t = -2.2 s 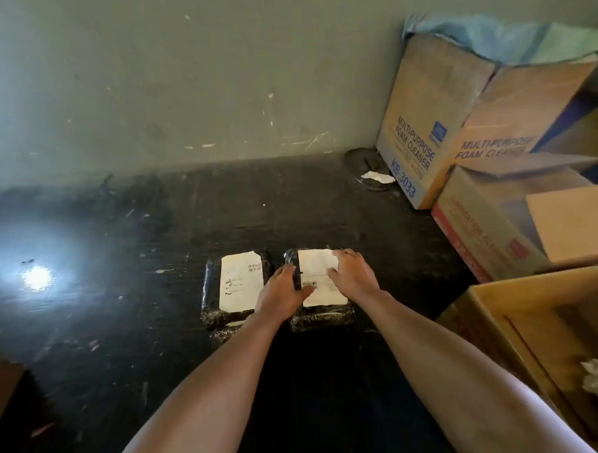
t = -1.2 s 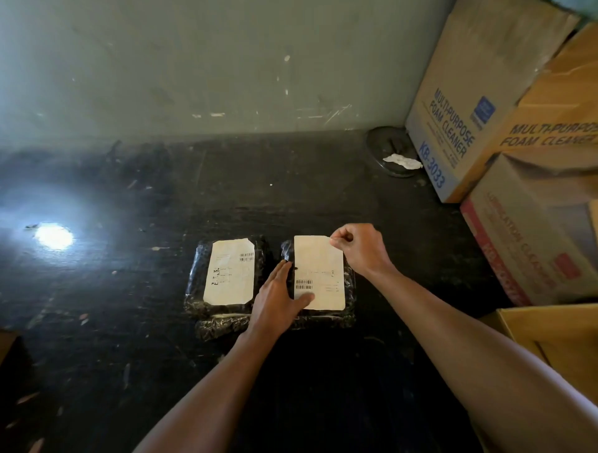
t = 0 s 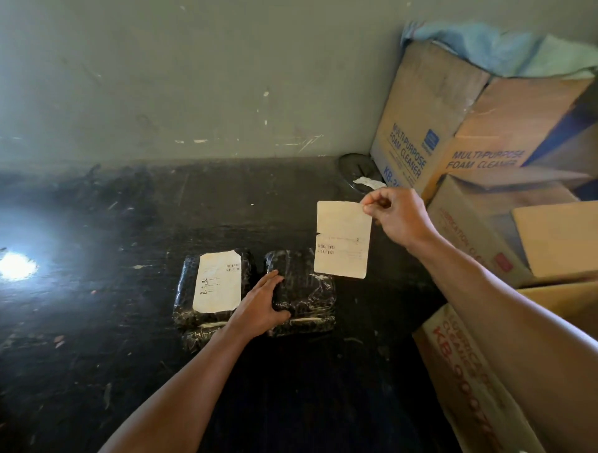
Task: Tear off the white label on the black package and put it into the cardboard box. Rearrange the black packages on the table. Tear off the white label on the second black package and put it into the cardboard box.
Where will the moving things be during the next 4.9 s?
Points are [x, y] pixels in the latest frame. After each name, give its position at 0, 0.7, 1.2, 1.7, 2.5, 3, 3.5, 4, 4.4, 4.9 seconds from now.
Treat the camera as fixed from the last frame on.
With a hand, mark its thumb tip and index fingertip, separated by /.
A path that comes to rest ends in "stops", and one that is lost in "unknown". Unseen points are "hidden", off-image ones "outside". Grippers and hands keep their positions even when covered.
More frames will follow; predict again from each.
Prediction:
white paper label: [342, 239] [542, 300] [511, 388] [522, 397] [522, 397] [522, 397] [522, 397] [522, 397] [522, 397] hidden
black plastic-wrapped package: [301, 283] [301, 283] [301, 283] [301, 283] [301, 281] [307, 341] [307, 404] [312, 416] stops
left hand: [292, 314]/[281, 273] [458, 332]/[431, 280] [532, 398]/[483, 313] [426, 309]/[394, 263] [301, 293]/[263, 270] [305, 379]/[271, 335] outside/[278, 410] [296, 336]/[266, 308] [299, 299]/[272, 279] [303, 308]/[272, 279]
right hand: [366, 207]/[362, 206] outside [567, 386]/[565, 384] [504, 304]/[531, 288] [313, 287]/[336, 269] [325, 370]/[350, 337] [332, 439]/[352, 398] [328, 335]/[344, 309] [312, 284]/[320, 264] [310, 269]/[309, 267]

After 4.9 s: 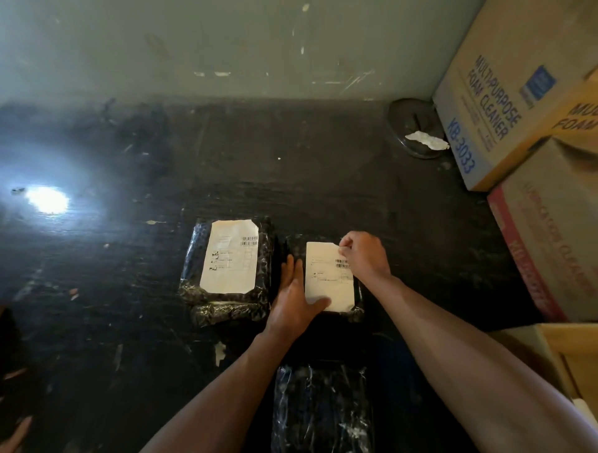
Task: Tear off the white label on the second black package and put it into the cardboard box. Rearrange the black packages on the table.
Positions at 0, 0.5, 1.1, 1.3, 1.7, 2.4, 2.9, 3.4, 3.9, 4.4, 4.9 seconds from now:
white paper label: [329, 276] [331, 278] [332, 283] [334, 285] [422, 246] outside outside stops
black plastic-wrapped package: [323, 279] [323, 279] [323, 279] [323, 279] [323, 279] [323, 279] [323, 279] [323, 279] [323, 279] [325, 281] [326, 360]
left hand: [327, 296]/[293, 256] [326, 299]/[296, 256] [313, 311]/[301, 272] [311, 313]/[301, 273] [332, 313]/[317, 269] outside outside/[594, 353] [389, 308]/[352, 259] [321, 301]/[286, 273] [322, 308]/[286, 269] [314, 424]/[271, 352]
right hand: [340, 249]/[339, 246] [349, 241]/[348, 245] [350, 248]/[349, 251] [357, 253]/[356, 255] [478, 233]/[475, 234] outside outside [508, 309]/[542, 287] [347, 297]/[369, 273] [339, 299]/[367, 271] [345, 412]/[387, 357]

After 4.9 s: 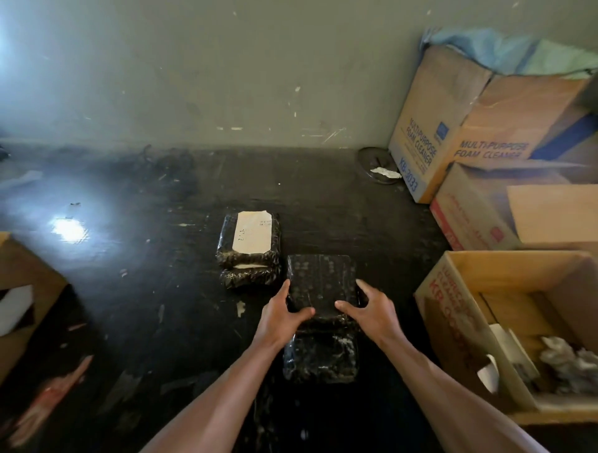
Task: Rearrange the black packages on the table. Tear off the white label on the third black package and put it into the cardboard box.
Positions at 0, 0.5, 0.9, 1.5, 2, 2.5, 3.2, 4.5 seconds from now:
white paper label: [252, 232] [252, 232] [252, 232] [252, 232] [252, 232] [251, 231] [249, 226] [522, 269]
black plastic-wrapped package: [321, 289] [321, 329] stops
left hand: [316, 308]/[286, 277] [309, 360]/[288, 324] [262, 281]/[237, 262] [230, 249]/[216, 232] [241, 243]/[221, 221] [244, 247]/[222, 223] [235, 260]/[229, 228] [459, 280]/[441, 240]
right hand: [335, 302]/[360, 279] [335, 351]/[361, 325] [311, 272]/[327, 256] [265, 234]/[274, 220] [262, 217]/[269, 205] [260, 206]/[258, 208] [261, 201]/[261, 203] [558, 257]/[555, 255]

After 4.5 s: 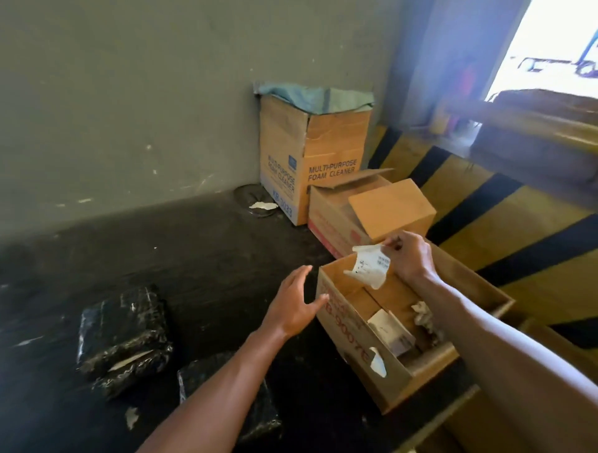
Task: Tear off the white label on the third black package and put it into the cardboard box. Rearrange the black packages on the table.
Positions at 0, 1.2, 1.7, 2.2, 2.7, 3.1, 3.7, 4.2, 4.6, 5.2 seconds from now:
white paper label: [370, 265] [388, 328] stops
black plastic-wrapped package: [121, 330] [121, 330] [121, 330] [122, 323] [122, 325] [108, 386] outside outside stops
left hand: [329, 293]/[307, 262] [310, 297]/[281, 264] [133, 338]/[97, 327] [96, 348]/[67, 336] [105, 350]/[78, 327] [86, 423]/[59, 386] outside [75, 438]/[39, 412] [89, 376]/[63, 355] [125, 362]/[95, 339]
right hand: [387, 248]/[385, 247] [353, 274]/[363, 262] [200, 298]/[212, 283] [131, 323]/[157, 300] [129, 327]/[154, 300] [114, 394]/[147, 355] outside/[159, 428] [117, 408]/[142, 366] [127, 337]/[141, 312] [142, 313]/[146, 299]

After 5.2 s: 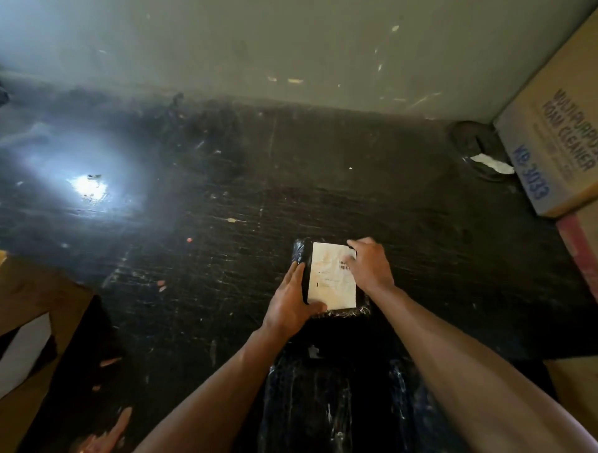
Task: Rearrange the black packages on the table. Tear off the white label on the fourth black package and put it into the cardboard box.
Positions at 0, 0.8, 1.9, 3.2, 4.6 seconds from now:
white paper label: [333, 276] [336, 280] [381, 251] outside hidden
left hand: [324, 305]/[298, 260] [329, 309]/[304, 262] [317, 326]/[307, 274] outside [317, 334]/[279, 300]
right hand: [347, 256]/[350, 239] [354, 244]/[353, 249] [421, 214]/[416, 212] outside [389, 326]/[409, 299]

